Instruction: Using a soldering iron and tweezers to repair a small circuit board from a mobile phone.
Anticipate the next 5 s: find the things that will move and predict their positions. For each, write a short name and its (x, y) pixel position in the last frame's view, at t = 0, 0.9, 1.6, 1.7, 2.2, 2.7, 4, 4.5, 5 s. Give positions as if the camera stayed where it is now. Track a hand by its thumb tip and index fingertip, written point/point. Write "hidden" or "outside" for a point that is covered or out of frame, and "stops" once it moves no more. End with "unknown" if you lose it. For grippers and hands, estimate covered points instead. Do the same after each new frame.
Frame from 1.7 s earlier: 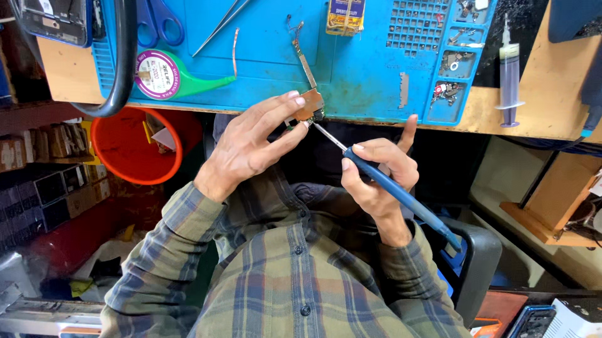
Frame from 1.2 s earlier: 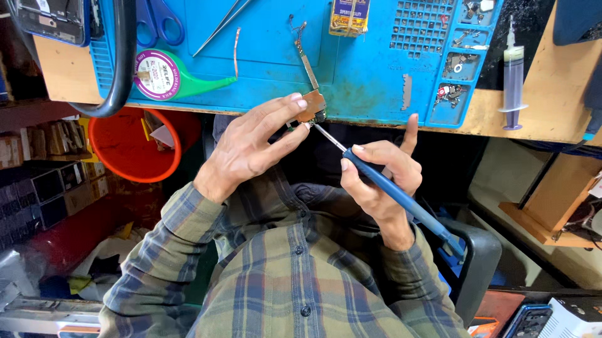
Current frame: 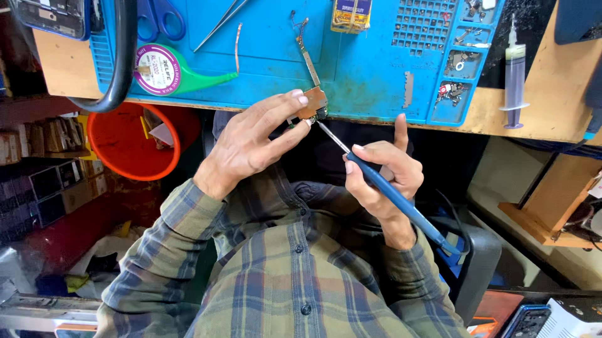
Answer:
blue soldering iron: (391, 192) (391, 188) (377, 194) (377, 194) (377, 194) (378, 193) (384, 191) (388, 188) (420, 174)
right hand: (346, 160)/(353, 154) (347, 156)/(353, 150) (341, 163)/(341, 164) (341, 161)/(341, 164) (341, 163)/(342, 164) (340, 162)/(342, 162) (344, 161)/(347, 158) (348, 156)/(353, 149) (349, 140)/(354, 134)

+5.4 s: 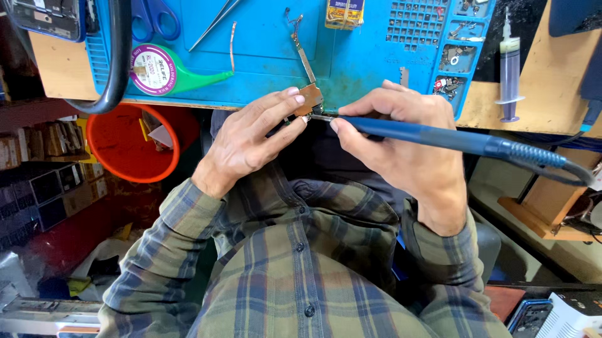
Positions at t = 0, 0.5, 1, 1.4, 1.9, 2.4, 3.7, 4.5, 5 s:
small copper-covered circuit board with flex cable: (309, 100) (308, 101) (305, 107) (317, 126) (282, 101) (282, 102) (277, 109) (268, 116) (266, 116)
blue soldering iron: (435, 137) (468, 171) (436, 170) (424, 156) (400, 144) (396, 143) (393, 154) (393, 148) (389, 149)
left hand: (295, 125)/(303, 120) (295, 125)/(294, 117) (280, 137)/(316, 89) (320, 119)/(337, 104) (301, 116)/(268, 89) (298, 120)/(266, 90) (284, 127)/(265, 90) (270, 134)/(266, 97) (271, 133)/(267, 98)
right hand: (333, 118)/(340, 116) (443, 124)/(443, 101) (427, 131)/(419, 99) (396, 122)/(409, 111) (373, 104)/(390, 92) (372, 103)/(392, 90) (347, 133)/(363, 118) (331, 137)/(345, 128) (328, 137)/(342, 128)

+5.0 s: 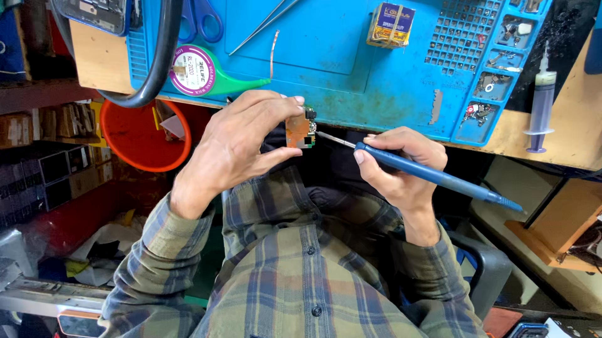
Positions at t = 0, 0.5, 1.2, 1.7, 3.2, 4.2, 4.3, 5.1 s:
small copper-covered circuit board with flex cable: (300, 128) (298, 129) (298, 129) (298, 129) (298, 128) (337, 118) stops
blue soldering iron: (417, 170) (418, 164) (423, 166) (419, 166) (571, 166) (426, 190) (414, 184) (402, 190)
flux syringe: (543, 102) (543, 102) (543, 102) (543, 102) (565, 103) (390, 142) (378, 139) (367, 142)
left hand: (302, 144)/(305, 111) (302, 152)/(297, 109) (303, 150)/(297, 110) (302, 151)/(298, 109) (286, 132)/(291, 130) (334, 122)/(326, 135) (334, 122)/(326, 134) (338, 126)/(332, 140)
right hand: (356, 152)/(371, 145) (356, 152)/(366, 142) (363, 144)/(372, 142) (359, 146)/(368, 143) (570, 119)/outside (388, 154)/(413, 157) (384, 150)/(398, 157) (376, 152)/(383, 161)

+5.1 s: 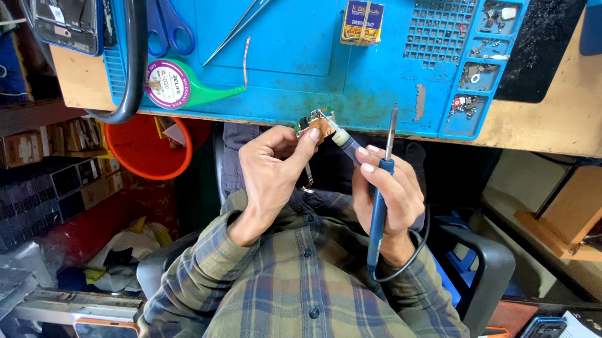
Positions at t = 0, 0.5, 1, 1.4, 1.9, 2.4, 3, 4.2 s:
small copper-covered circuit board with flex cable: (316, 125) (317, 126) (315, 126) (314, 126) (314, 126) (314, 126) (324, 121) (329, 128)
blue soldering iron: (381, 194) (383, 195) (384, 197) (383, 193) (382, 191) (385, 190) (528, 148) (387, 193)
flux syringe: (349, 146) (350, 148) (352, 155) (352, 153) (352, 151) (355, 146) (546, 93) (519, 88)
left hand: (316, 132)/(312, 146) (315, 133)/(312, 147) (316, 133)/(314, 146) (315, 132)/(312, 145) (317, 133)/(314, 144) (313, 132)/(310, 144) (323, 133)/(302, 152) (330, 133)/(332, 140)
right hand: (355, 157)/(359, 166) (352, 160)/(364, 168) (351, 169)/(367, 169) (350, 167)/(367, 163) (352, 166)/(366, 160) (353, 162)/(368, 158) (535, 110)/(574, 99) (355, 155)/(369, 162)

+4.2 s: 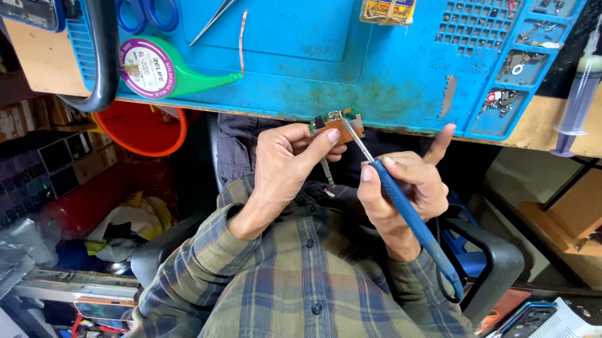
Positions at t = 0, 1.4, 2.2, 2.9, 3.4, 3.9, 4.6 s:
blue soldering iron: (402, 205) (386, 205) (394, 212) (382, 212) (383, 212) (382, 213) (386, 215)
right hand: (367, 160)/(383, 168) (358, 158)/(371, 163) (361, 173)/(366, 164) (351, 169)/(357, 164) (352, 168)/(358, 163) (352, 171)/(359, 166) (356, 173)/(362, 168)

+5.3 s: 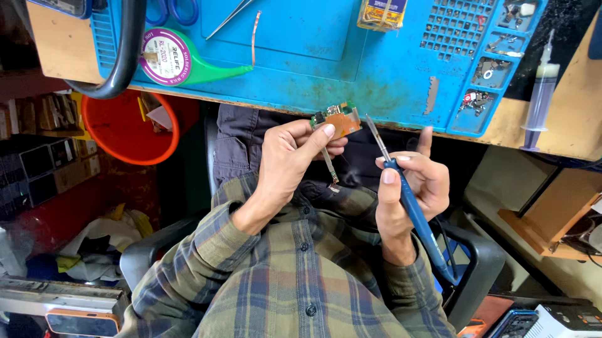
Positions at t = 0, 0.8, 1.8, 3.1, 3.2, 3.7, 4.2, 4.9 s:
small copper-covered circuit board with flex cable: (337, 121) (336, 97) (329, 96) (331, 99) (331, 99) (329, 97) (328, 99) (326, 91)
blue soldering iron: (411, 204) (438, 178) (540, 154) (394, 178) (394, 178) (384, 182) (376, 190) (536, 169)
flux syringe: (543, 96) (543, 96) (544, 89) (357, 139) (358, 139) (353, 137) (353, 141) (537, 106)
right hand: (389, 165)/(397, 164) (405, 135)/(429, 126) (537, 105)/(567, 109) (364, 151)/(371, 157) (362, 151)/(372, 158) (358, 148)/(359, 151) (359, 158)/(347, 161) (533, 121)/(566, 132)

